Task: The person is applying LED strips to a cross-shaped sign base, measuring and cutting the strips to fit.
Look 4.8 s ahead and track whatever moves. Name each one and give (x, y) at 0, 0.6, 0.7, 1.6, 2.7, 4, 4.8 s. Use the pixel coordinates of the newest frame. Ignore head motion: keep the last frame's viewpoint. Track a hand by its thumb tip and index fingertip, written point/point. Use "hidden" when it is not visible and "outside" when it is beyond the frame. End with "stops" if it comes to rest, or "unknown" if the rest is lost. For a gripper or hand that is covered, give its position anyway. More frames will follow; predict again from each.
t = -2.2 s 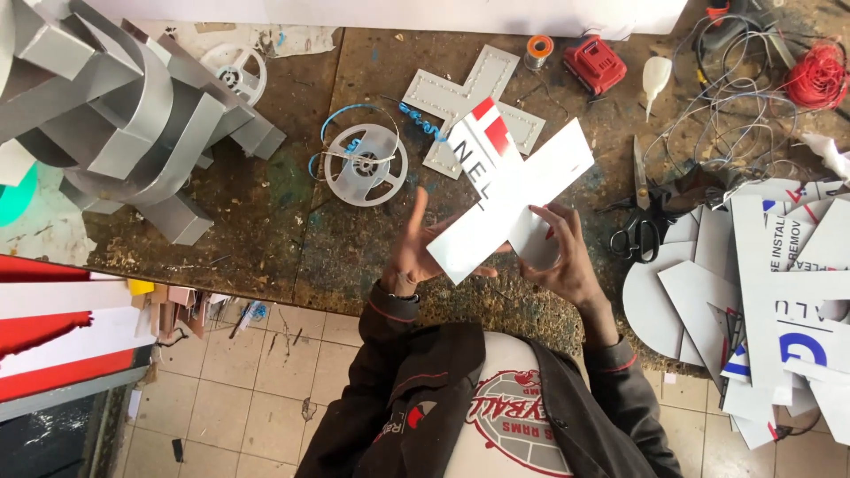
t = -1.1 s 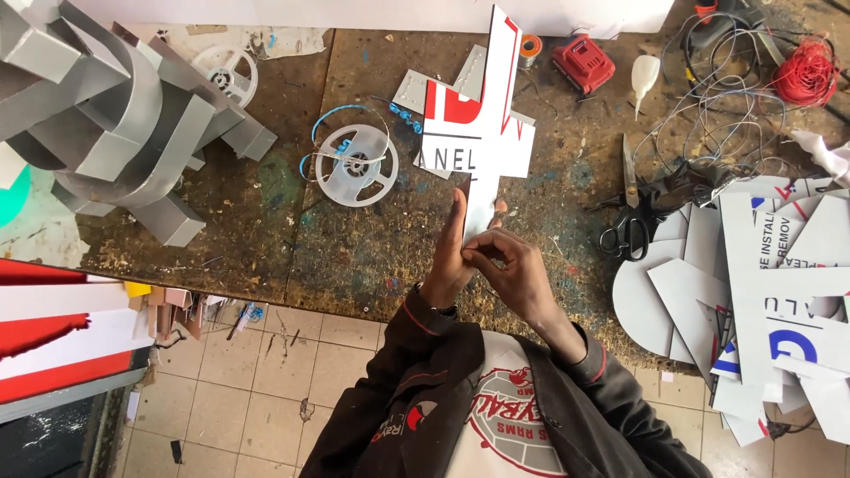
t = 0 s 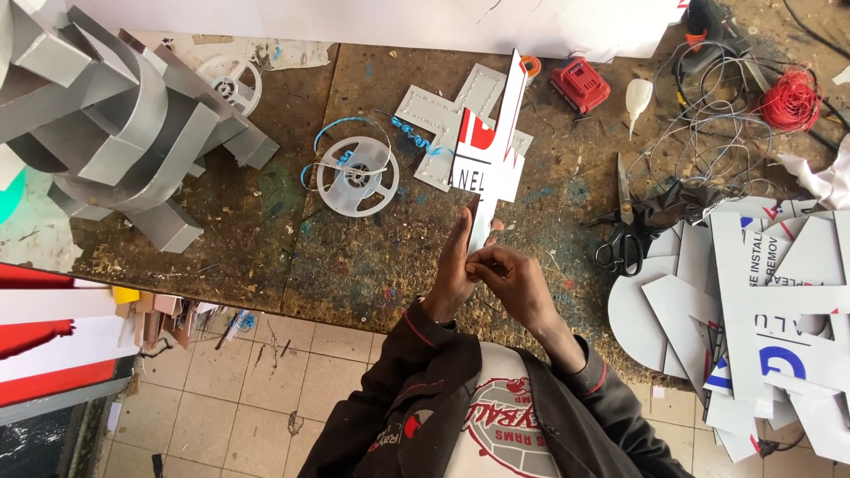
left hand: (460, 210)/(481, 196) (462, 216)/(485, 202) (462, 216)/(484, 200) (469, 213)/(484, 199) (474, 208)/(485, 196) (479, 208)/(485, 193) (471, 207)/(485, 200)

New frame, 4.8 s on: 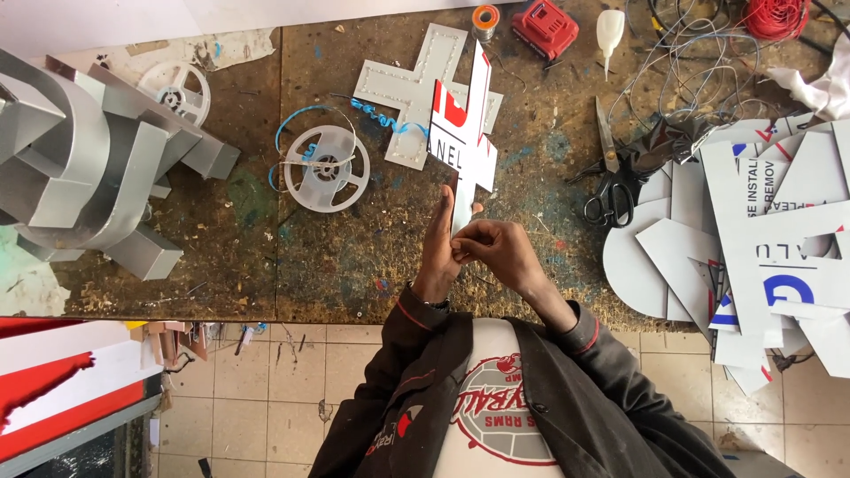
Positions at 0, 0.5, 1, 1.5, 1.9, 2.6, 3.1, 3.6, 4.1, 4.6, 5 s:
plain white cross-shaped panel: (466, 143) (472, 147) (463, 147) (466, 151) (455, 146) (451, 155) (449, 167) (473, 172) (515, 179) (490, 167) (512, 173)
printed protective film with black backing: hidden hidden hidden hidden hidden (472, 228) (470, 209) (474, 173) (554, 160) (484, 160) (494, 167)
left hand: (444, 187)/(460, 174) (447, 186)/(461, 175) (440, 183)/(454, 171) (456, 185)/(463, 171) (446, 188)/(462, 190) (456, 198)/(454, 179) (438, 204)/(453, 197) (477, 231)/(480, 193) (496, 235)/(493, 210) (480, 223)/(467, 193) (483, 225)/(483, 208)
right hand: (457, 241)/(454, 241) (463, 236)/(458, 237) (456, 247)/(456, 240) (460, 250)/(463, 248) (470, 240)/(466, 228) (492, 224)/(494, 222) (548, 173)/(559, 166) (474, 219)/(477, 213) (615, 116)/(619, 124) (476, 203)/(475, 161) (498, 158)/(502, 160)

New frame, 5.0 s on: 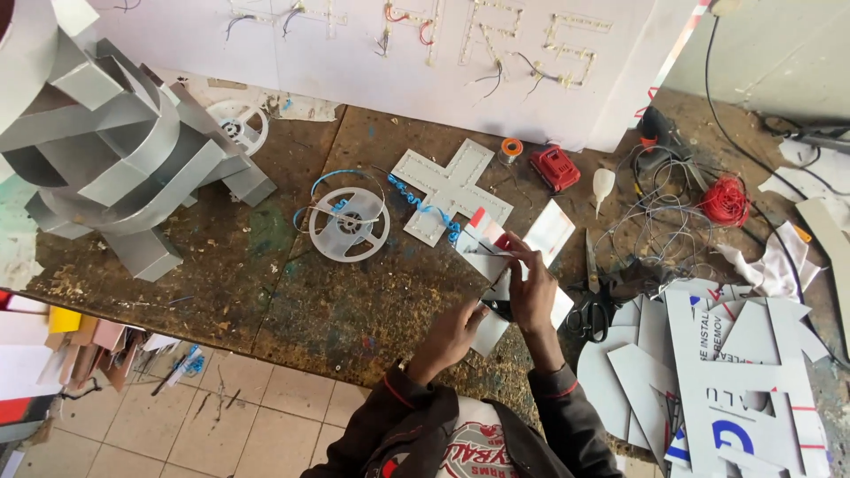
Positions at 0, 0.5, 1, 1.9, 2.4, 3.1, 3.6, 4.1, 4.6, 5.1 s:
plain white cross-shaped panel: (518, 272) (481, 270) (469, 235) (459, 267) (384, 229) (418, 262) (505, 299) stops
printed protective film with black backing: (505, 263) (516, 278) (483, 245) (495, 269) (523, 288) (587, 265) (487, 295) (511, 291) (652, 268) (555, 320)
left hand: (481, 311)/(482, 297) (453, 301)/(458, 305) (452, 285)/(450, 284) (448, 279)/(438, 286) (382, 230)/(372, 239) (393, 260)/(390, 259) (462, 288)/(453, 287) (485, 280)/(518, 294) (508, 282)/(522, 284) (572, 313)/(568, 320)
right hand: (509, 256)/(513, 259) (654, 249)/(649, 265) (497, 242)/(489, 237) (499, 267)/(509, 280) (555, 292)/(555, 304) (618, 279)/(622, 285) (505, 296)/(504, 286) (512, 288)/(515, 283) (664, 273)/(660, 283) (537, 303)/(548, 284)

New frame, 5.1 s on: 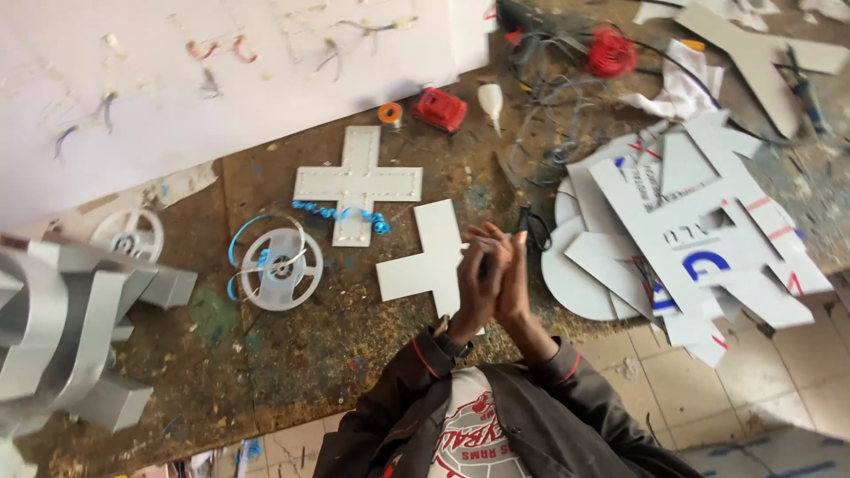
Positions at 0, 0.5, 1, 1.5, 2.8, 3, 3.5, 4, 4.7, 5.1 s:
printed protective film with black backing: (489, 263) (710, 334) outside outside hidden hidden hidden hidden hidden hidden
white letter A panel: hidden hidden outside outside outside outside outside outside (744, 339) (696, 269)
left hand: (499, 249)/(501, 255) (703, 303)/(672, 304) outside outside outside outside outside outside (723, 350)/(699, 334) (695, 320)/(665, 290)
right hand: (464, 257)/(468, 233) (736, 350)/(714, 340) outside outside outside outside outside outside outside/(839, 410) (819, 337)/(787, 324)

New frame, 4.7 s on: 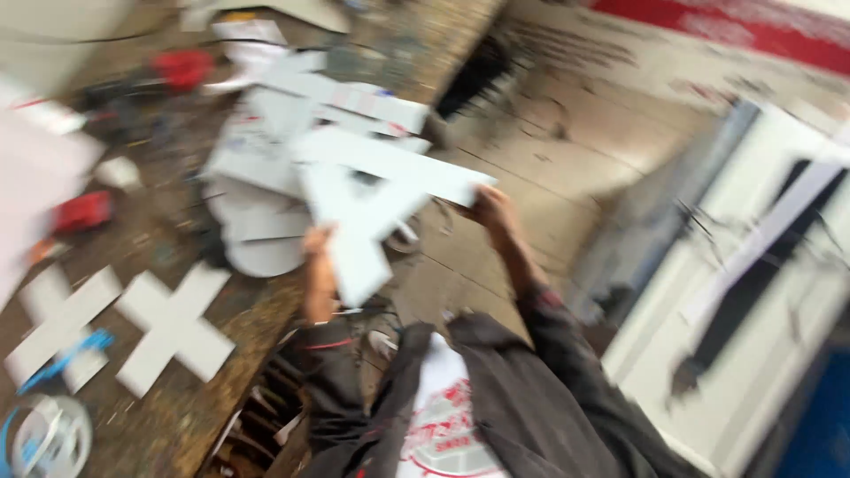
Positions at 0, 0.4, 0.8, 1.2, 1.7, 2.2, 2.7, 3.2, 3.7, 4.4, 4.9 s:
white letter A panel: (376, 197) (324, 173) (339, 166) (344, 158) stops
LED strip with blue backing: (11, 418) (11, 418) (11, 418) (11, 418) (11, 418) outside (75, 385) (114, 349) (149, 437) (131, 461) (134, 458)
left hand: (338, 222)/(337, 220) (308, 218)/(291, 211) (301, 244)/(294, 232) (220, 289)/(246, 262) (147, 364)/(147, 359) (34, 421)/(29, 422) (74, 378)/(65, 375) (119, 363)/(97, 354) (166, 429)/(153, 414) (119, 321)/(125, 315) (117, 299)/(125, 305)
right hand: (476, 185)/(472, 188) (414, 156)/(411, 159) (376, 167)/(389, 140) (224, 283)/(213, 276) (189, 318)/(191, 311) (114, 357)/(115, 352) (70, 376)/(61, 365) (87, 329)/(96, 326) (119, 324)/(123, 319) (125, 288)/(132, 280) (144, 271)/(147, 267)

